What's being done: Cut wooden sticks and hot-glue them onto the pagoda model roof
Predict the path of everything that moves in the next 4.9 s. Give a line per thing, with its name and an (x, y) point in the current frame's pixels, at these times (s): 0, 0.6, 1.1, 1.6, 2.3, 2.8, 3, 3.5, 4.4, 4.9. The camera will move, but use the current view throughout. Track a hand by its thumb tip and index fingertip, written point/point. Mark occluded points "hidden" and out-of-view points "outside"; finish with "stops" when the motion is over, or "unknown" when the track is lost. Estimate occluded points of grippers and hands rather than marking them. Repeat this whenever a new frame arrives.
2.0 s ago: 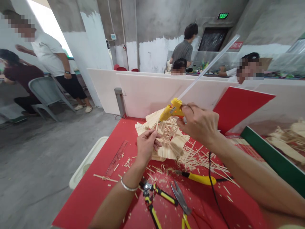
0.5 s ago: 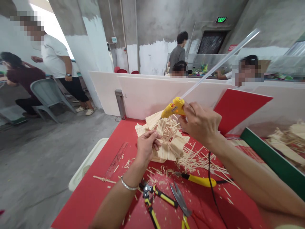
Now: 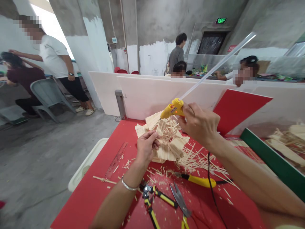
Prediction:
yellow hot glue gun: (175, 108) (175, 109) (175, 109) (176, 109) (177, 107) (174, 108) (175, 108) (176, 108) (178, 107) (186, 110)
right hand: (183, 115)/(182, 105) (183, 115)/(182, 105) (184, 115)/(181, 105) (184, 114)/(182, 105) (184, 114)/(183, 105) (182, 114)/(181, 105) (183, 114)/(182, 104) (185, 114)/(182, 104) (185, 115)/(184, 104) (184, 121)/(194, 108)

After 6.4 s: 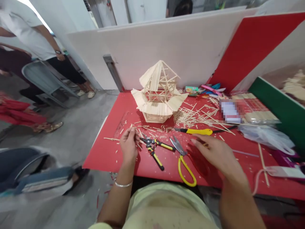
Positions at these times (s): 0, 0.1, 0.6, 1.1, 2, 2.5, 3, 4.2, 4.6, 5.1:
black and yellow wire stripper pliers: (153, 148) (153, 148) (153, 148) (153, 148) (153, 148) (153, 148) (153, 148) (153, 148) (158, 141) (159, 147)
short thin wooden stick: (131, 128) (130, 129) (135, 131) (145, 131) (146, 94) (149, 90) (161, 113) (143, 136) (141, 106) (148, 84)
left hand: (135, 128)/(136, 129) (132, 129)/(131, 130) (137, 131)/(137, 130) (147, 131)/(148, 127) (146, 93)/(147, 101) (149, 88)/(149, 96) (159, 119)/(161, 119) (146, 140)/(146, 139) (142, 104)/(142, 106) (150, 86)/(149, 93)

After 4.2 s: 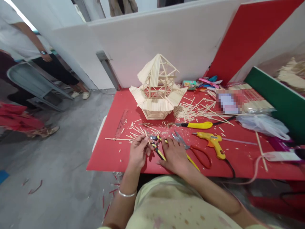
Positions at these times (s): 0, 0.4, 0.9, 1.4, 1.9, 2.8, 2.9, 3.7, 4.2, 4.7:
black and yellow wire stripper pliers: (157, 145) (161, 139) (163, 144) (162, 144) (162, 144) (162, 144) (162, 143) (171, 147) (170, 151) (165, 151)
short thin wooden stick: (146, 135) (143, 104) (148, 82) (150, 79) (150, 79) (150, 77) (150, 77) (151, 130) (153, 139) (152, 140)
left hand: (150, 139)/(149, 137) (144, 102)/(144, 104) (150, 83)/(150, 90) (153, 81)/(152, 89) (152, 81)/(152, 88) (152, 82)/(153, 88) (152, 82)/(153, 88) (149, 134)/(147, 142) (152, 140)/(151, 144) (153, 142)/(153, 148)
right hand: (159, 161)/(163, 140) (166, 148)/(162, 140) (171, 145)/(164, 152) (168, 145)/(163, 152) (168, 145)/(163, 154) (169, 145)/(163, 155) (170, 145)/(164, 154) (179, 169)/(167, 153) (177, 170)/(164, 150) (164, 159)/(160, 148)

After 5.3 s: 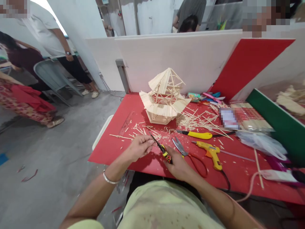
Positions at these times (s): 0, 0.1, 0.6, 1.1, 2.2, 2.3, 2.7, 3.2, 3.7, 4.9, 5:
scissors with yellow and red handles: (184, 154) (184, 154) (184, 154) (184, 154) (184, 154) (184, 154) (184, 154) (185, 156) (191, 153) (176, 155) (175, 155)
short thin wooden stick: (152, 141) (153, 140) (153, 142) (150, 135) (171, 135) (171, 136) (169, 136) (169, 137) (165, 138) (167, 142) (167, 142)
left hand: (156, 140)/(153, 146) (157, 140)/(154, 146) (155, 142)/(155, 147) (150, 133)/(151, 136) (176, 136)/(173, 138) (175, 136)/(172, 138) (171, 136)/(170, 137) (172, 138)/(169, 139) (167, 137)/(165, 137) (171, 142)/(169, 144) (170, 142)/(170, 145)
right hand: (165, 161)/(160, 149) (166, 161)/(160, 151) (168, 159)/(162, 148) (166, 154)/(166, 142) (200, 148)/(200, 152) (199, 152)/(198, 151) (187, 161)/(187, 151) (192, 166)/(191, 153) (189, 161)/(192, 148) (173, 157)/(175, 146) (172, 158)/(175, 146)

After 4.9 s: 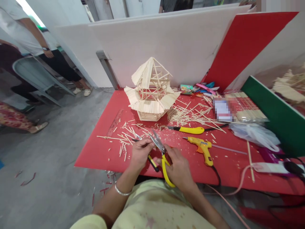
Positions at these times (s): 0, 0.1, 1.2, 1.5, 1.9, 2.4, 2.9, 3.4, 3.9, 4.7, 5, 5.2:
scissors with yellow and red handles: (164, 155) (164, 155) (163, 155) (160, 156) (159, 155) (159, 153) (159, 152) (159, 153) (159, 155) (179, 150) (174, 150) (174, 150)
short thin wooden stick: (152, 142) (153, 143) (152, 142) (151, 144) (147, 143) (148, 142) (147, 141) (147, 142) (147, 144) (151, 141) (147, 137) (146, 131)
left hand: (156, 143)/(156, 145) (156, 143)/(156, 146) (155, 144)/(153, 144) (151, 145)/(152, 146) (149, 145)/(149, 146) (148, 143)/(149, 141) (148, 143)/(149, 140) (148, 144)/(150, 141) (148, 146)/(149, 143) (152, 143)/(152, 143) (149, 141)/(149, 144) (147, 135)/(146, 134)
right hand: (160, 158)/(163, 145) (159, 159)/(163, 145) (161, 159)/(162, 147) (157, 160)/(159, 149) (155, 160)/(158, 147) (156, 158)/(157, 147) (157, 156)/(159, 145) (154, 157)/(158, 146) (155, 158)/(158, 148) (178, 156)/(183, 147) (193, 157)/(196, 151) (205, 155)/(210, 152)

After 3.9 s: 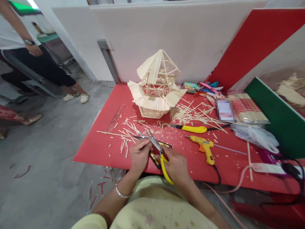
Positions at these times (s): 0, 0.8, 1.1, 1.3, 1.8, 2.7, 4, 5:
yellow hot glue gun: (204, 144) (204, 144) (204, 144) (204, 145) (264, 119) (165, 36) (168, 41) (166, 40)
scissors with yellow and red handles: (162, 153) (181, 149) (176, 149) stops
short thin wooden stick: (150, 141) (154, 139) (151, 135) (151, 129) (144, 84) (145, 78) (149, 75) (148, 75)
left hand: (152, 143)/(152, 141) (157, 141)/(155, 140) (154, 138)/(153, 141) (153, 132)/(151, 131) (146, 84)/(145, 88) (148, 82)/(145, 84) (149, 78)/(147, 81) (149, 78)/(147, 82)
right hand: (158, 156)/(161, 146) (180, 154)/(186, 146) (195, 156)/(198, 150) (206, 154)/(211, 151) (248, 135)/(243, 131) (171, 48)/(179, 34) stops

